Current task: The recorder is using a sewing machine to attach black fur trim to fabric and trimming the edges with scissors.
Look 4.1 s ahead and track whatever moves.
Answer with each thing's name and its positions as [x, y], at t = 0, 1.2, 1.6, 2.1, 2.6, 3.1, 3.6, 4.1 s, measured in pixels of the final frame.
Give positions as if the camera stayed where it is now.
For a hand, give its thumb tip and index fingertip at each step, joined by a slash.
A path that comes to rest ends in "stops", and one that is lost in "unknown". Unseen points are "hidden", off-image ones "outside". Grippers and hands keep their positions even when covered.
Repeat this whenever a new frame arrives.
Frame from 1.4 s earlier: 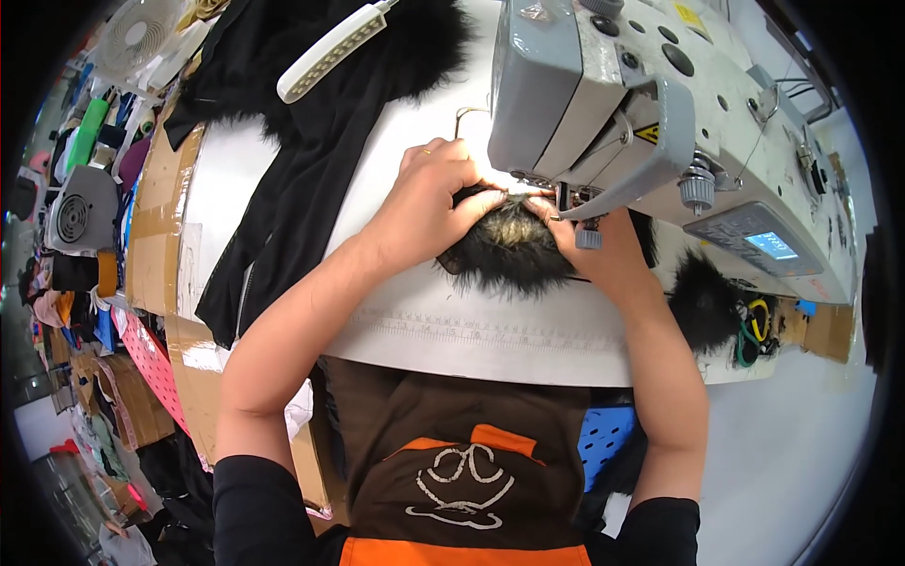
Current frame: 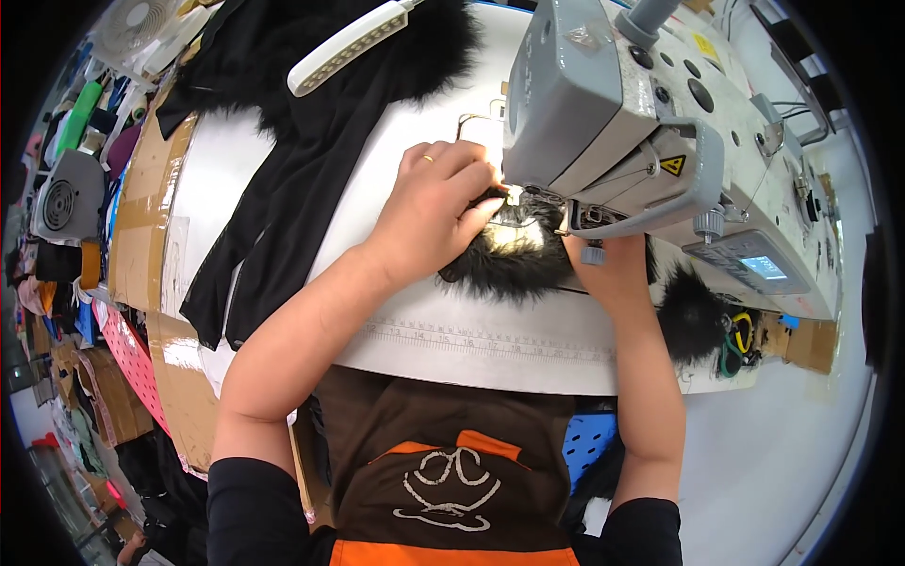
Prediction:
black fur trim strip: [509, 260] [504, 260] [497, 259] [517, 248] [551, 217] [563, 213] [556, 225] [538, 238]
left hand: [491, 205]/[490, 189] [492, 205]/[491, 198] [490, 198]/[492, 192] [488, 202]/[504, 199] [527, 178]/[533, 176] [534, 178]/[541, 172] [522, 191]/[526, 185] [495, 194]/[504, 187]
right hand: [558, 229]/[565, 211] [551, 233]/[536, 219] [557, 236]/[535, 212] [568, 215]/[560, 187] [585, 174]/[589, 161] [629, 196]/[622, 172] [618, 197]/[617, 179] [578, 228]/[566, 195]

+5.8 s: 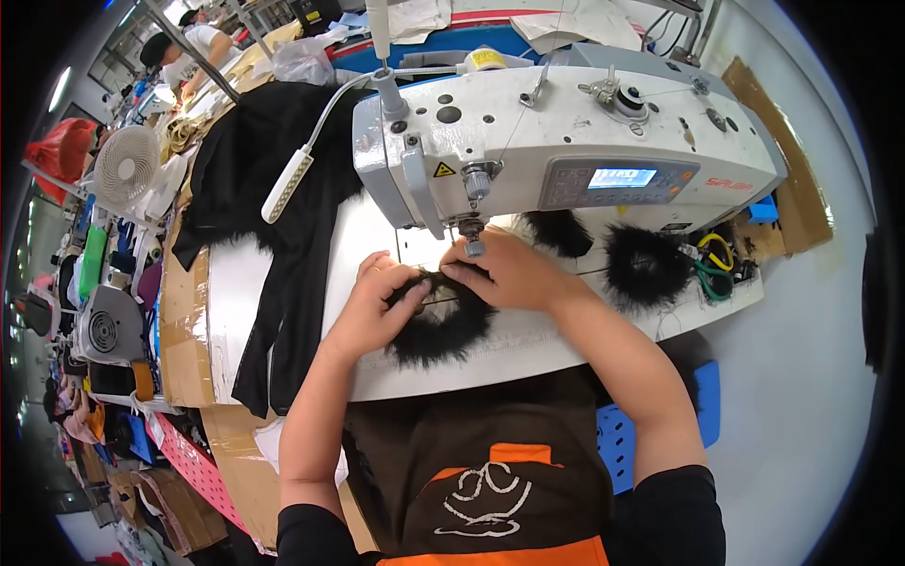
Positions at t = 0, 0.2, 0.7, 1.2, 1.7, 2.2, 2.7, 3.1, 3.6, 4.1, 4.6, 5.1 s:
black fur trim strip: [440, 325] [440, 328] [450, 341] [461, 344] [468, 343] [463, 342] [458, 328] [474, 336] [607, 255] hidden hidden hidden
black fur trim strip: [564, 235] [564, 235] [564, 235] [564, 235] [564, 235] [564, 235] [564, 235] [564, 235] [564, 235] [541, 247] [517, 260] [503, 261]
left hand: [422, 290]/[419, 283] [422, 295]/[419, 290] [436, 318]/[427, 318] [451, 317]/[440, 312] [458, 315]/[445, 308] [455, 312]/[447, 301] [441, 300]/[433, 291] [437, 312]/[436, 306] [454, 315]/[452, 307] [484, 283]/[475, 281] [490, 249]/[483, 244] [454, 250]/[458, 243]
right hand: [448, 277]/[451, 265] [448, 278]/[453, 268] [469, 279]/[445, 267] [457, 244]/[467, 237] [469, 240]/[475, 225] [472, 245]/[474, 229] [469, 285]/[471, 277] [506, 309]/[502, 294] [585, 241]/[585, 220] [557, 162]/[568, 146] [495, 298]/[498, 282] [562, 314]/[553, 316]

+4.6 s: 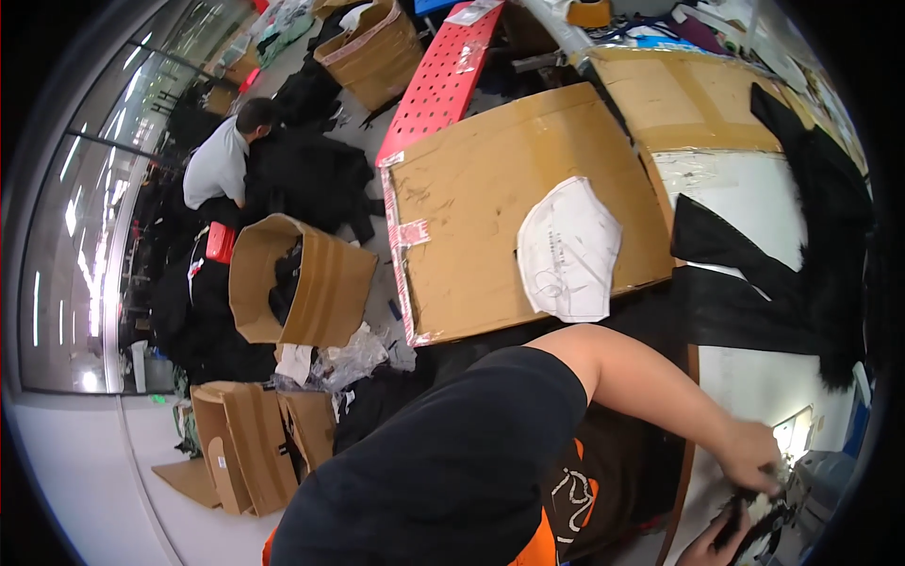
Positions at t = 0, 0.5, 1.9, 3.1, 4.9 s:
black fur trim strip: [744, 518] [744, 501] [724, 487] [735, 471] [732, 472]
left hand: [757, 496]/[755, 478] [764, 462]/[763, 458] [750, 447]/[749, 446] [757, 447]/[762, 450] [755, 448]/[760, 445]
right hand: [732, 509]/[739, 508] [696, 546]/[695, 535] [735, 505]/[733, 495] [744, 482]/[757, 469] [748, 471]/[755, 467]

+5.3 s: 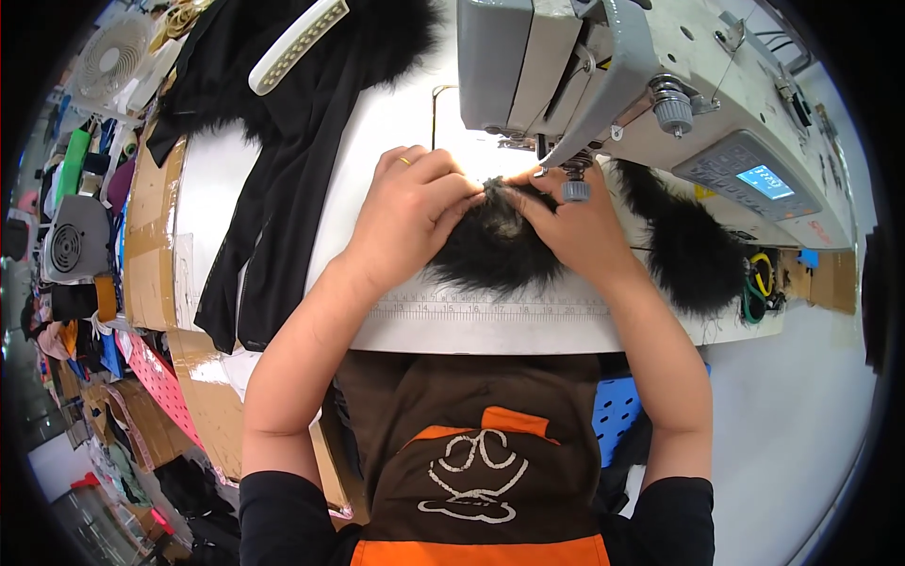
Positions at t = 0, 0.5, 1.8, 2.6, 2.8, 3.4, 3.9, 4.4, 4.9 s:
black fur trim strip: [495, 250] [493, 251] [496, 235] [504, 229] [504, 227] [509, 220] [511, 219] [503, 281] [492, 272]
left hand: [472, 201]/[467, 198] [468, 200]/[465, 195] [476, 179]/[475, 168] [480, 168]/[469, 162] [481, 164]/[473, 156] [485, 158]/[472, 151] [484, 156]/[469, 151] [477, 230]/[472, 213] [474, 223]/[480, 204]
right hand: [509, 198]/[514, 182] [505, 204]/[513, 186] [524, 190]/[532, 176] [534, 183]/[532, 168] [534, 181]/[533, 166] [563, 182]/[540, 164] [554, 181]/[534, 161] [519, 227]/[517, 214] [517, 224]/[509, 205]

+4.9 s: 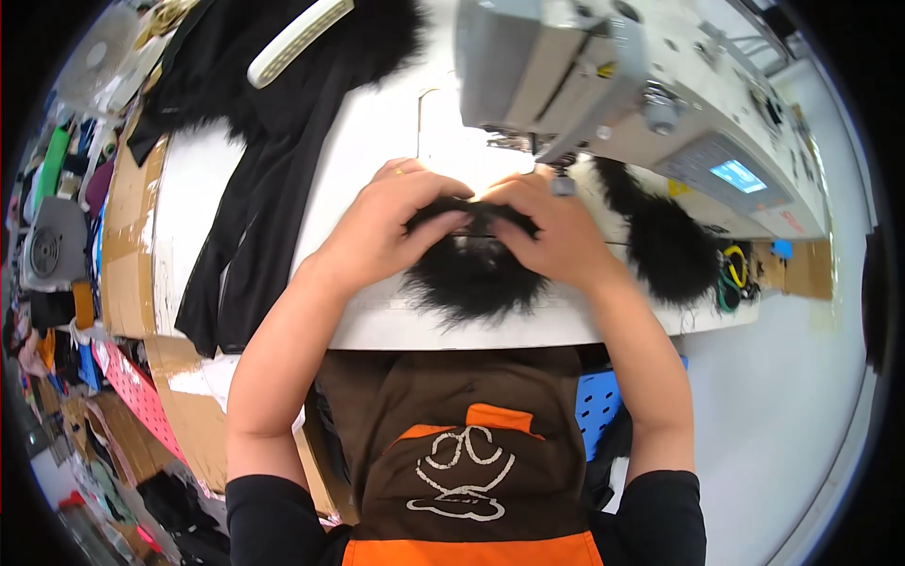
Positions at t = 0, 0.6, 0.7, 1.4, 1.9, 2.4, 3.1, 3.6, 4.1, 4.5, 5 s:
black fur trim strip: [474, 269] [470, 262] [469, 255] [470, 254] [478, 248] [479, 250] [474, 234] [480, 233] [483, 233] [487, 229] [481, 224]
left hand: [456, 222]/[461, 203] [449, 209]/[446, 198] [451, 201]/[447, 189] [456, 193]/[447, 188] [463, 184]/[471, 155] [458, 193]/[455, 185] [457, 179]/[447, 173] [459, 174]/[454, 168] [463, 174]/[452, 171] [464, 169]/[451, 168] [444, 171]/[444, 161]
right hand: [496, 222]/[489, 204] [486, 216]/[483, 193] [487, 206]/[486, 181] [488, 204]/[488, 185] [495, 192]/[497, 176] [501, 193]/[500, 172] [501, 190]/[503, 173] [530, 197]/[503, 180] [538, 198]/[505, 182] [538, 194]/[507, 173] [532, 187]/[509, 167]

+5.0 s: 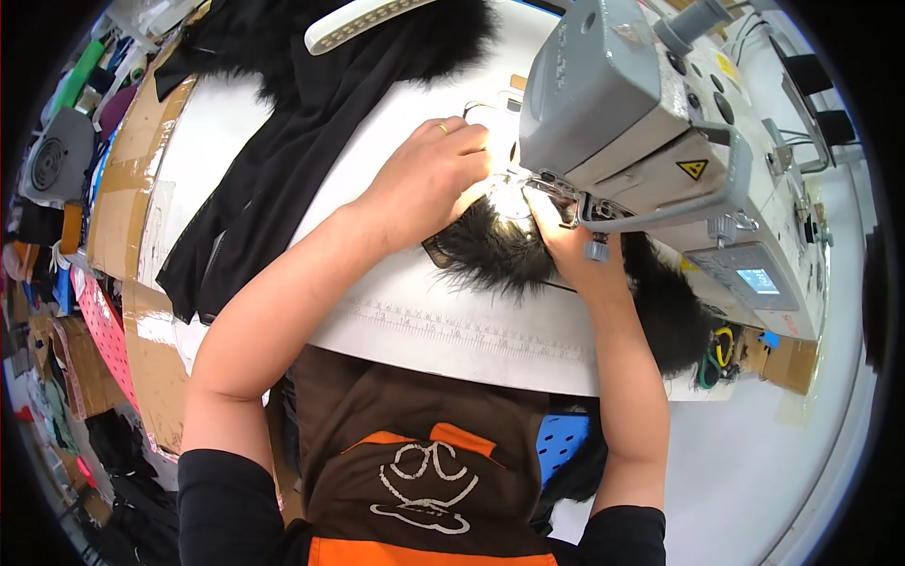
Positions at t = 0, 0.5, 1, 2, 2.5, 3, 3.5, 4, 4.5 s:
black fur trim strip: [493, 250] [516, 316] [683, 329] [668, 324] stops
black fur trim strip: [638, 255] [638, 255] [638, 255] [525, 360] [513, 350] [483, 292] [499, 273] stops
left hand: [472, 189]/[476, 179] [462, 154]/[462, 148] [473, 170]/[465, 167] [469, 300]/[484, 288] [485, 307]/[504, 281] [467, 237]/[471, 225] [485, 221]/[482, 215] stops
right hand: [550, 225]/[533, 199] [566, 289]/[575, 274] [630, 232]/[646, 222] [535, 359]/[533, 334] [509, 324]/[511, 292] [535, 259]/[538, 233] [537, 239]/[530, 214] [519, 228]/[528, 215] [527, 231]/[531, 216]

